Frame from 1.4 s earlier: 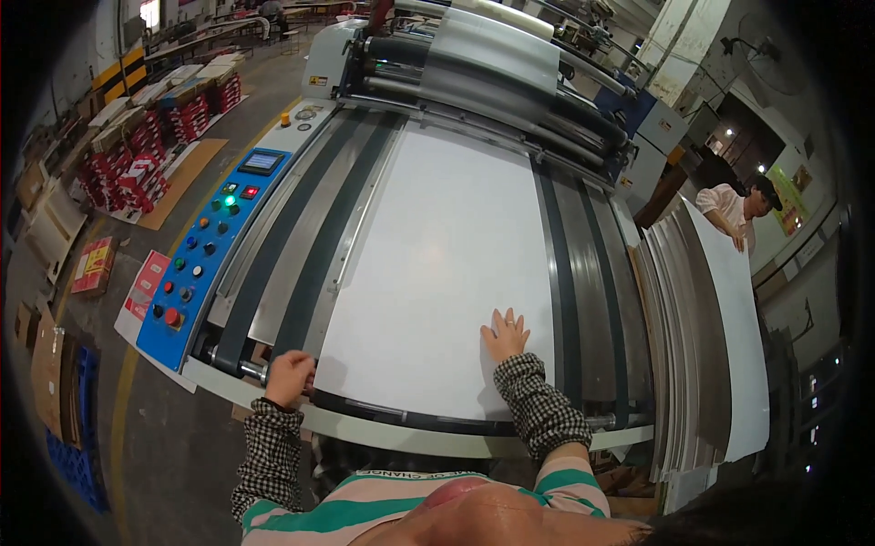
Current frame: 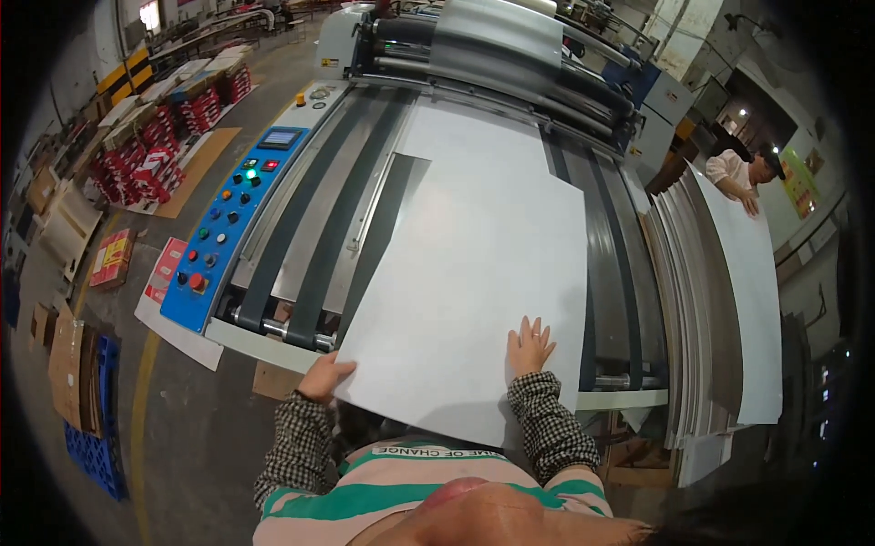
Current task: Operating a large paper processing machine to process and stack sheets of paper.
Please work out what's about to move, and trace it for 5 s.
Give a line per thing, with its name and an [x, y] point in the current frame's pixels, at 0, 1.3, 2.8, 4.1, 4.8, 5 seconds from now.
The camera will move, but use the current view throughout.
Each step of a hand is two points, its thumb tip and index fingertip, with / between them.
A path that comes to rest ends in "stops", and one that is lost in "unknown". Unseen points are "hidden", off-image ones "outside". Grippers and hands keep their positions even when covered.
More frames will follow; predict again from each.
large white paper sheet: [472, 280] [475, 184] hidden hidden hidden hidden
large white paper sheet: [752, 287] [744, 292] [463, 226] [453, 146] hidden hidden
large white paper sheet: hidden hidden [746, 288] [542, 279] [451, 228] [460, 208]
left hand: [354, 363]/[358, 358] [349, 287]/[345, 285] [350, 319]/[354, 320] [398, 356]/[403, 352] [345, 358]/[350, 352] [341, 330]/[341, 331]
right hand: [515, 335]/[530, 319] [734, 351]/[739, 350] [499, 294]/[515, 277] [477, 314]/[474, 313] [496, 320]/[508, 301] [497, 293]/[507, 278]

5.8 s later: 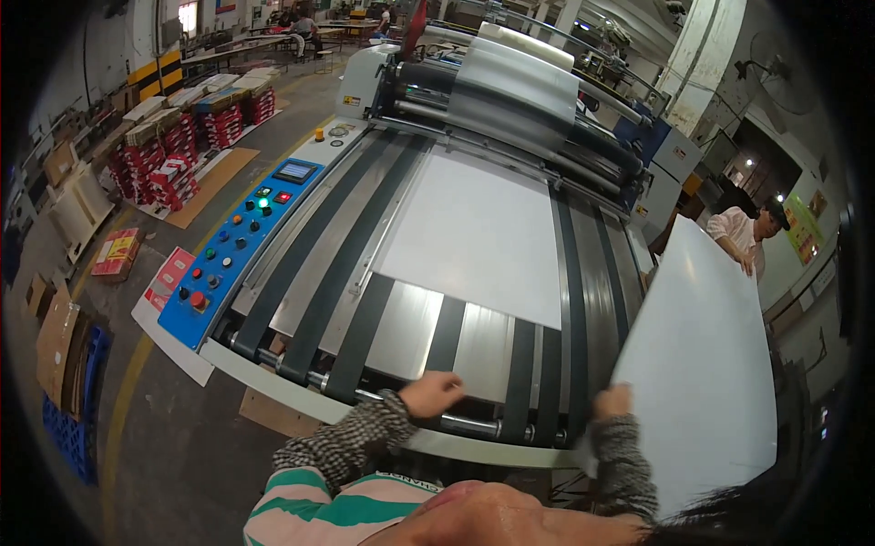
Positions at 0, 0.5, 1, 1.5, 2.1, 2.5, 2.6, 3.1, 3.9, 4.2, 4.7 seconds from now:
large white paper sheet: [697, 369] [513, 333] [452, 311] [464, 252] [477, 218] [477, 218] [477, 218] [477, 218] hidden hidden hidden
large white paper sheet: hidden [746, 345] [746, 345] [746, 345] [715, 355] [551, 342] [532, 337] [455, 324] [473, 225] stops
large white paper sheet: hidden hidden hidden hidden hidden [745, 344] [745, 344] [745, 344] [745, 344] [710, 350] [526, 343]
left hand: [463, 391]/[459, 384] [364, 394]/[371, 389] [325, 428]/[332, 422] [313, 343]/[313, 345] [413, 360]/[412, 358] [400, 404]/[404, 403] [384, 400]/[390, 397] [329, 429]/[334, 422] [309, 339]/[310, 340] [397, 361]/[396, 358] [387, 400]/[392, 395]
right hand: [607, 395]/[612, 393] [490, 373]/[493, 369] unknown

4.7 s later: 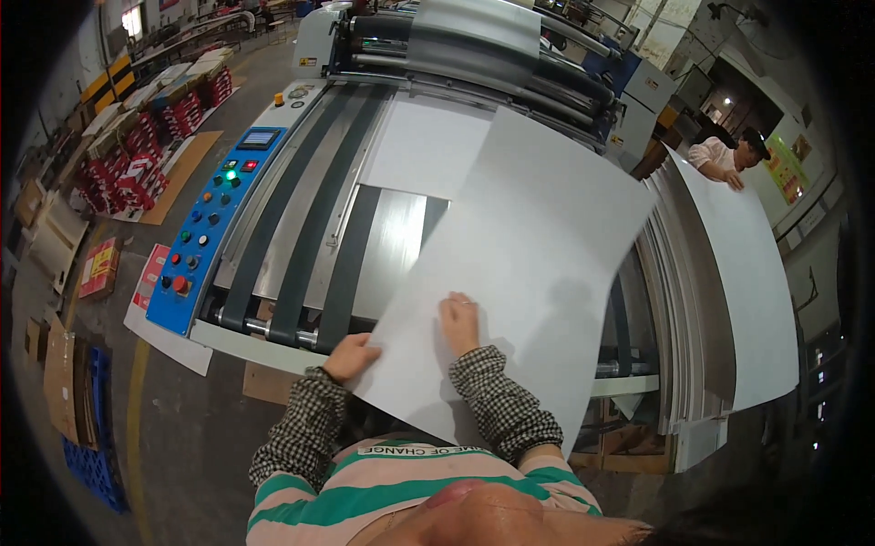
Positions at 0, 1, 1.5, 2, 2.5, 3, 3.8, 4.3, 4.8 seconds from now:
large white paper sheet: [513, 273] [434, 210] [448, 145] [448, 145] [448, 145] hidden hidden hidden hidden
large white paper sheet: [752, 280] [752, 280] [734, 279] [584, 288] [448, 288] [429, 240] [442, 157] stops
large white paper sheet: hidden hidden hidden [737, 277] [737, 277] [737, 277] [723, 274] [558, 289] [444, 285]
left hand: [381, 351]/[386, 346] [310, 313]/[313, 315] [322, 295]/[322, 296] [444, 355]/[442, 349] [331, 365]/[337, 356] [325, 380]/[331, 374] [341, 308]/[345, 311] [419, 353]/[419, 347] [334, 371]/[340, 363]
right hand: [449, 305]/[448, 304] [474, 278]/[485, 264] [724, 334]/[729, 332] [462, 297]/[463, 304] [495, 325]/[509, 313] unknown

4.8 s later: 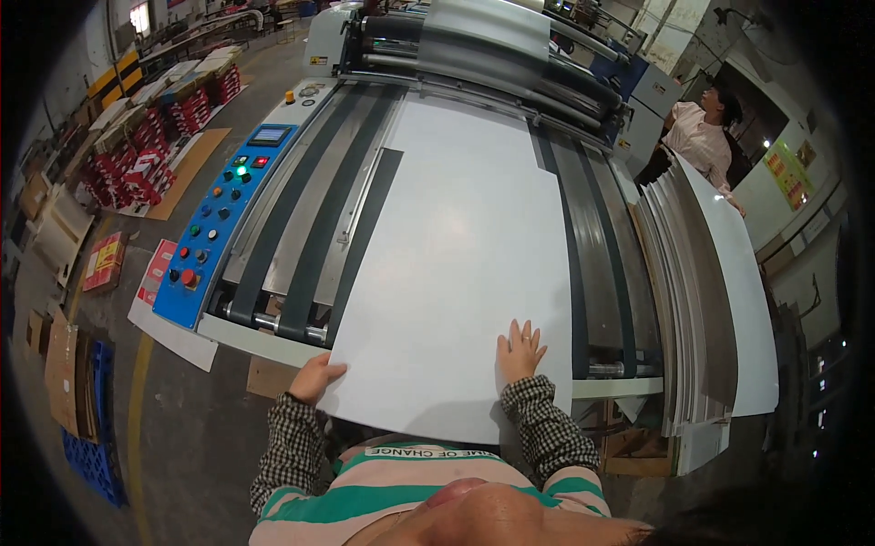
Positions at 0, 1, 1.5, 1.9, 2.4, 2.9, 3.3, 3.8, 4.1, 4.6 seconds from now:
large white paper sheet: [458, 280] [462, 153] [462, 153] [462, 153] hidden hidden hidden hidden hidden hidden
large white paper sheet: [742, 280] [742, 280] [655, 310] [499, 274] [447, 241] [452, 201] [462, 160] [462, 160] [462, 160] hidden
large white paper sheet: hidden hidden [746, 277] [746, 277] [746, 277] [746, 277] [739, 268] [625, 300] [492, 277] [446, 248]
left hand: [343, 366]/[348, 358] [290, 307]/[291, 309] [474, 347]/[471, 336] [370, 344]/[376, 341] [333, 365]/[339, 361] [313, 295]/[310, 293] [312, 296]/[312, 297] [473, 356]/[468, 349] [365, 344]/[371, 336] [332, 383]/[337, 373]
right hand: [501, 339]/[516, 322] [724, 305]/[735, 297] [539, 319]/[545, 317] [487, 312]/[491, 308] [490, 332]/[502, 313] [499, 274]/[506, 263] [737, 336]/[750, 324] [510, 308]/[511, 306] [494, 317]/[497, 312] [489, 331]/[501, 312]

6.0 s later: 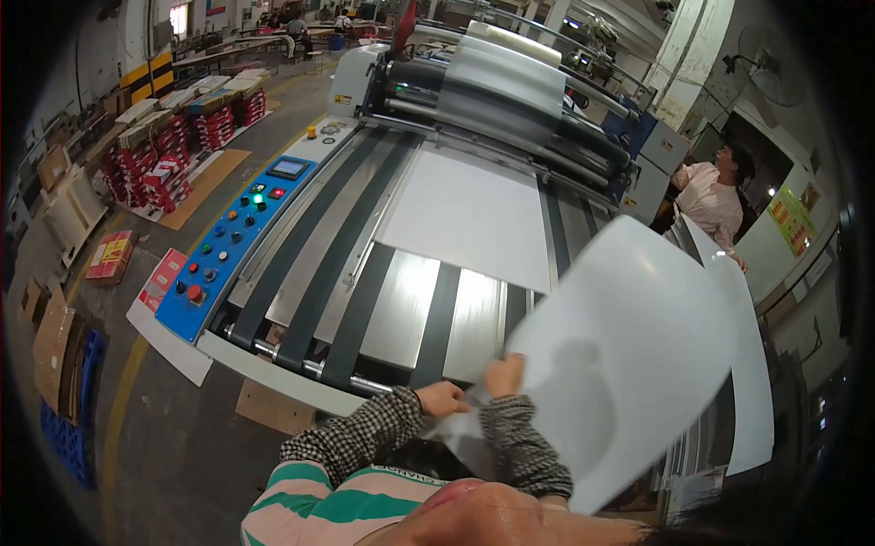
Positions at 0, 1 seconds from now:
large white paper sheet: [615, 362] [439, 282]
left hand: [467, 409]/[459, 405] [324, 380]/[329, 380]
right hand: [500, 358]/[500, 362] [479, 355]/[492, 338]

